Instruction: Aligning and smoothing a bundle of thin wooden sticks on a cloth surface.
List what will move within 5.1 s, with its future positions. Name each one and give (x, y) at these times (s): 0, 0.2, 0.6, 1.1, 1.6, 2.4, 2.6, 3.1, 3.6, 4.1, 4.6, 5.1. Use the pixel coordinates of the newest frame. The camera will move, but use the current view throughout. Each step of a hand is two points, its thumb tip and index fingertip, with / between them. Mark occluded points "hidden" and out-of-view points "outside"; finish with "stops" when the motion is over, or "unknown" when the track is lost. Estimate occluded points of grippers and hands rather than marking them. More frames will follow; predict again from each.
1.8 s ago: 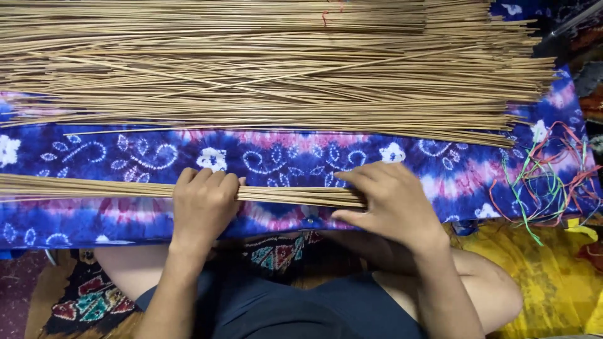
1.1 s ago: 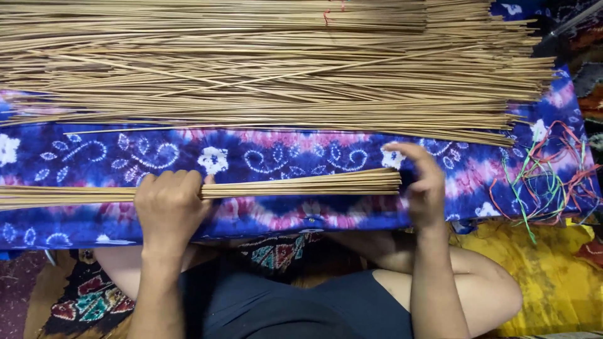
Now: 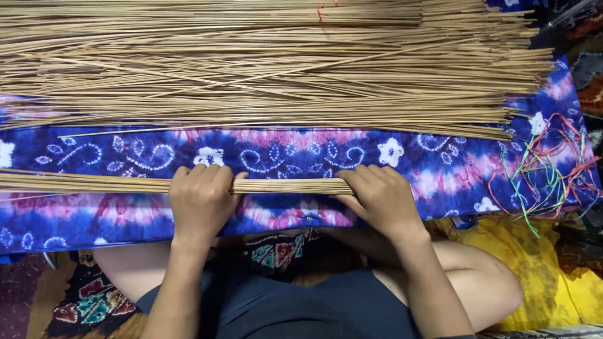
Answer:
single thin wooden stick: hidden hidden hidden hidden (271, 132) (248, 149) (243, 151) (235, 167) (257, 171) (258, 171) (239, 176) (242, 177)
left hand: (243, 168)/(225, 187) (256, 184)/(240, 173) (253, 187)/(237, 177) (257, 162)/(247, 142) (246, 134)/(240, 132) (181, 160)/(183, 161) (173, 162)/(171, 163) (194, 171)/(180, 178) (199, 178)/(183, 184) (179, 182)/(167, 188) (213, 179)/(200, 182) (215, 182)/(206, 186)
right hand: (339, 197)/(340, 174) (341, 186)/(350, 170) (343, 189)/(344, 171) (350, 163)/(348, 147) (352, 149)/(351, 132) (359, 138)/(364, 128) (352, 141)/(352, 140) (352, 159)/(355, 159) (349, 167)/(349, 167) (353, 166)/(351, 167) (348, 171)/(344, 171) (337, 170)/(337, 172)

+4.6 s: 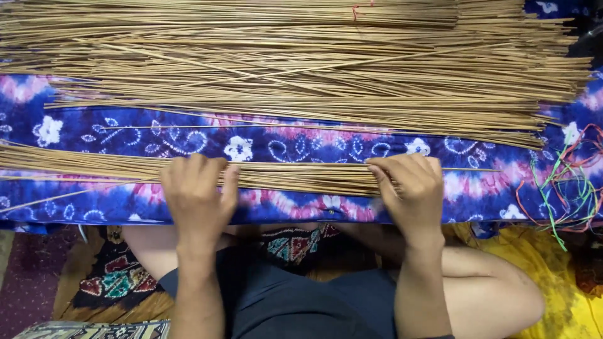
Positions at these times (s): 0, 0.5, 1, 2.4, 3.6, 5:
single thin wooden stick: (264, 164) (267, 165) (290, 161) (242, 191) (271, 187) (280, 179)
left hand: (238, 166)/(225, 168) (239, 168)/(231, 172) (225, 168)/(202, 175) (272, 190)/(263, 189) (241, 180)/(233, 176) (243, 175)/(236, 181)
right hand: (371, 166)/(368, 166) (361, 165)/(361, 166) (373, 164)/(371, 162) (370, 201)/(361, 197) (366, 182)/(364, 184) (362, 172)/(365, 175)

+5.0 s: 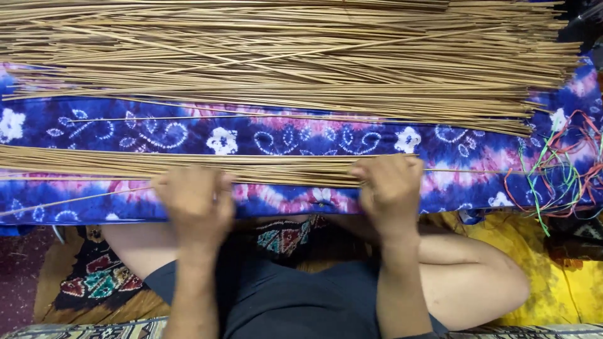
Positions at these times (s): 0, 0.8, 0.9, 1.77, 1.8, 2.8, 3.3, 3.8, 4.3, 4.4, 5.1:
bundle of thin wooden sticks: (213, 168) (213, 168) (213, 168) (211, 171) (210, 172) (201, 172) (200, 176) (200, 187) (207, 174) (208, 172) (215, 180)
single thin wooden stick: (269, 173) (235, 162) (236, 162) hidden hidden hidden hidden hidden hidden hidden hidden
left hand: (230, 170)/(224, 176) (221, 162)/(215, 163) (230, 159)/(223, 161) (258, 181)/(237, 167) (258, 181)/(237, 167) (257, 180)/(232, 167) (251, 192)/(231, 176) (244, 201)/(233, 187) (228, 181)/(224, 169) (222, 178)/(218, 160) (227, 166)/(217, 182)
right hand: (352, 165)/(355, 168) (368, 163)/(367, 163) (374, 157)/(372, 157) (375, 194)/(375, 167) (375, 194)/(375, 166) (370, 196)/(378, 182) (363, 202)/(371, 184) (361, 202)/(370, 183) (379, 191)/(380, 169) (382, 180)/(388, 168) (466, 152)/(402, 125)

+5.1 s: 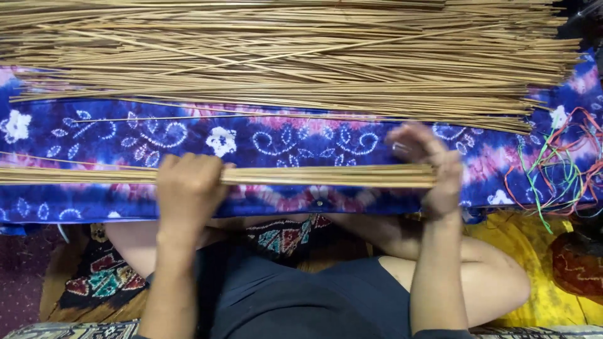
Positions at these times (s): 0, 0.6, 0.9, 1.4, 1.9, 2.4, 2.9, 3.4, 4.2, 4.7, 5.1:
bundle of thin wooden sticks: (215, 176) (219, 170) (225, 170) (222, 181) (226, 180) (224, 176) (225, 171) (223, 167) (218, 152) stops
left hand: (226, 161)/(217, 177) (249, 152)/(239, 171) (252, 146)/(239, 168) (248, 185)/(243, 162) (240, 180)/(238, 181) (242, 161)/(241, 176) (242, 159)/(235, 174) (244, 157)/(244, 169) (242, 162)/(233, 150) (241, 161)/(231, 152) (242, 161)/(229, 154)
right hand: (464, 147)/(401, 121) (487, 152)/(449, 125) (469, 173)/(453, 147) (464, 158)/(454, 159) (478, 151)/(437, 126) (437, 153)/(389, 146) (472, 151)/(405, 115) (364, 194)/(358, 165) (393, 176)/(381, 163) stops

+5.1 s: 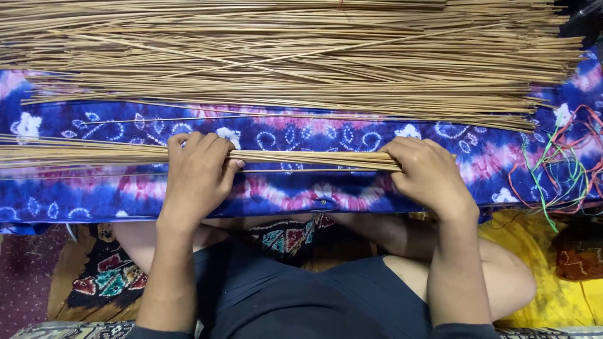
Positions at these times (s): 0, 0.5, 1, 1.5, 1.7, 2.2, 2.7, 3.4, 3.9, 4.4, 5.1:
left hand: (245, 161)/(232, 154) (238, 154)/(226, 147) (240, 155)/(228, 149) (240, 155)/(230, 150) (242, 158)/(231, 149) (242, 155)/(231, 149) (238, 156)/(228, 151) (233, 154)/(224, 149) (231, 155)/(223, 149) (231, 159)/(223, 153) (234, 152)/(226, 147)
right hand: (398, 172)/(385, 161) (392, 172)/(377, 152) (385, 174)/(377, 156) (394, 172)/(379, 155) (393, 171)/(380, 156) (399, 170)/(382, 152) (389, 175)/(375, 157) (377, 178)/(371, 162) (378, 179)/(368, 159) (368, 172)/(368, 161) (382, 180)/(371, 164)

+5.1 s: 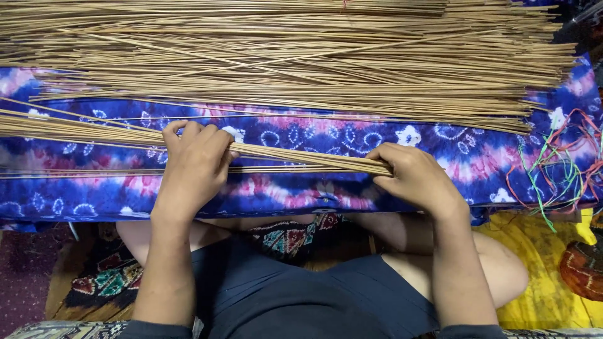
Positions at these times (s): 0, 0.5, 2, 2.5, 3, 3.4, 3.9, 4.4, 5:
right hand: (382, 180)/(370, 164) (379, 174)/(370, 162) (394, 168)/(376, 150) (383, 168)/(375, 155) (388, 168)/(376, 151) (389, 167)/(375, 152) (391, 165)/(377, 152) (388, 168)/(376, 155) (381, 174)/(367, 150)

